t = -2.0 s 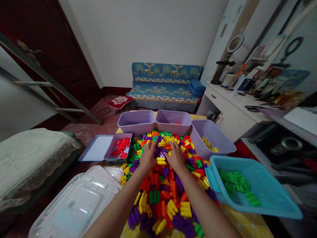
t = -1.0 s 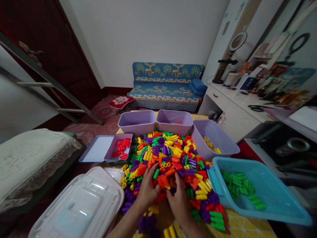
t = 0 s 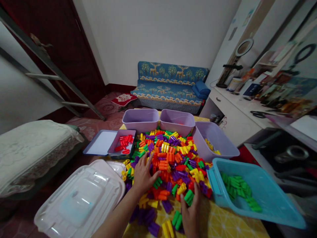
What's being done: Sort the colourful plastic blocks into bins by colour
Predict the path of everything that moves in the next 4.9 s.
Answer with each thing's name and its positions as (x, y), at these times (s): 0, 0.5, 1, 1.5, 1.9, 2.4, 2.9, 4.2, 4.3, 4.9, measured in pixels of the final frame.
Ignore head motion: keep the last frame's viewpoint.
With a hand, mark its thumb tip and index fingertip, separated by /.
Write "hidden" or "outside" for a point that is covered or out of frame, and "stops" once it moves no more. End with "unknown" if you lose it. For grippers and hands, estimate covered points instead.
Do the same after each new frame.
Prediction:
left hand: (158, 170)/(153, 154) (155, 171)/(154, 155) (156, 170)/(153, 154) (160, 163)/(162, 152) (157, 165)/(162, 154) (158, 164)/(162, 153) (159, 166)/(159, 149) (150, 155)/(152, 150) stops
right hand: (184, 194)/(195, 183) (161, 168)/(169, 151) (165, 199)/(157, 196) (172, 149)/(173, 139) (172, 156)/(171, 152) (170, 152)/(172, 143) (170, 160)/(170, 149) (168, 160)/(167, 151) unknown

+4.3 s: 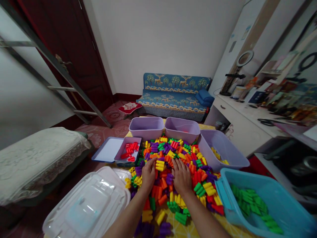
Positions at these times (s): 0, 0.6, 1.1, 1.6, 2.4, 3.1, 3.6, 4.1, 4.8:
red plastic block: hidden hidden hidden (165, 168) (129, 154) hidden hidden hidden hidden
purple plastic block: hidden hidden hidden hidden hidden hidden (151, 162) (159, 155) (150, 129)
left hand: (154, 163)/(157, 159) (154, 164)/(157, 160) (171, 174)/(173, 176) (166, 167)/(168, 164) (129, 158)/(130, 155) (142, 170)/(145, 163) (153, 164)/(152, 160) (160, 161)/(161, 157) (148, 129)/(148, 127)

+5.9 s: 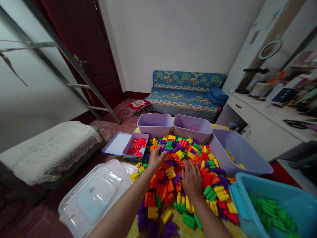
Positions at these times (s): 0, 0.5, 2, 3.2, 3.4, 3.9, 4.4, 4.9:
purple plastic block: (163, 149) (156, 132) hidden hidden hidden hidden hidden hidden
left hand: (167, 152)/(166, 147) (159, 133)/(157, 131) (157, 152)/(158, 145) (167, 165)/(170, 155) (152, 161)/(158, 155) (152, 162)/(154, 159) (158, 162)/(156, 158) (165, 162)/(162, 153)

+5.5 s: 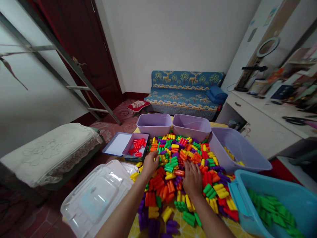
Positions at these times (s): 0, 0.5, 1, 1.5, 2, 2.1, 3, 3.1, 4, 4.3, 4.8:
green plastic block: hidden (176, 171) (177, 172) (259, 186) hidden hidden hidden hidden hidden hidden hidden
left hand: (159, 156)/(161, 152) (173, 167)/(169, 158) (172, 167)/(169, 157) (172, 167)/(168, 158) (172, 167)/(169, 158) (172, 167)/(169, 158) (170, 168)/(168, 159) (170, 168)/(168, 159) (167, 168)/(164, 152) (165, 165)/(165, 154) (166, 166)/(166, 154)
right hand: (186, 173)/(184, 161) (186, 172)/(183, 162) (180, 176)/(175, 170) (254, 188)/(242, 180) (211, 175)/(214, 169) (205, 176)/(210, 168) (210, 214)/(222, 203) (206, 205)/(218, 196) (177, 168)/(175, 161) (164, 164)/(166, 161) (169, 165)/(167, 166)

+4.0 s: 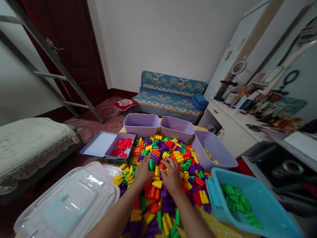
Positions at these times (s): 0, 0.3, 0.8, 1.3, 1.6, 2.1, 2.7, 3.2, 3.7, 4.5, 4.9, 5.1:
green plastic block: (151, 164) (151, 162) (153, 163) (218, 168) (227, 175) hidden hidden hidden hidden hidden hidden hidden
yellow plastic block: hidden hidden hidden hidden hidden hidden hidden hidden hidden (161, 157) (171, 159) (201, 149)
right hand: (163, 168)/(161, 161) (151, 165)/(152, 162) (155, 165)/(153, 166) (214, 171)/(212, 167) (225, 178)/(222, 171) (179, 157)/(184, 150) (165, 161)/(166, 150) (173, 165)/(171, 160) (169, 167)/(164, 156) (165, 170)/(156, 161) (169, 161)/(171, 155) (198, 149)/(200, 150)

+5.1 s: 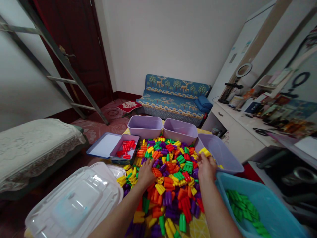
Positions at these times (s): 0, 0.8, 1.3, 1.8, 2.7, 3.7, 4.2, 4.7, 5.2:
purple plastic block: hidden hidden hidden hidden (155, 149) (144, 128) stops
left hand: (153, 174)/(154, 159) (152, 174)/(159, 154) (160, 160)/(160, 159) (165, 156)/(169, 153) (157, 148)/(157, 148) (145, 131)/(142, 128) (145, 131)/(141, 128) stops
right hand: (202, 152)/(203, 153) (174, 169)/(175, 161) (172, 166)/(174, 161) stops

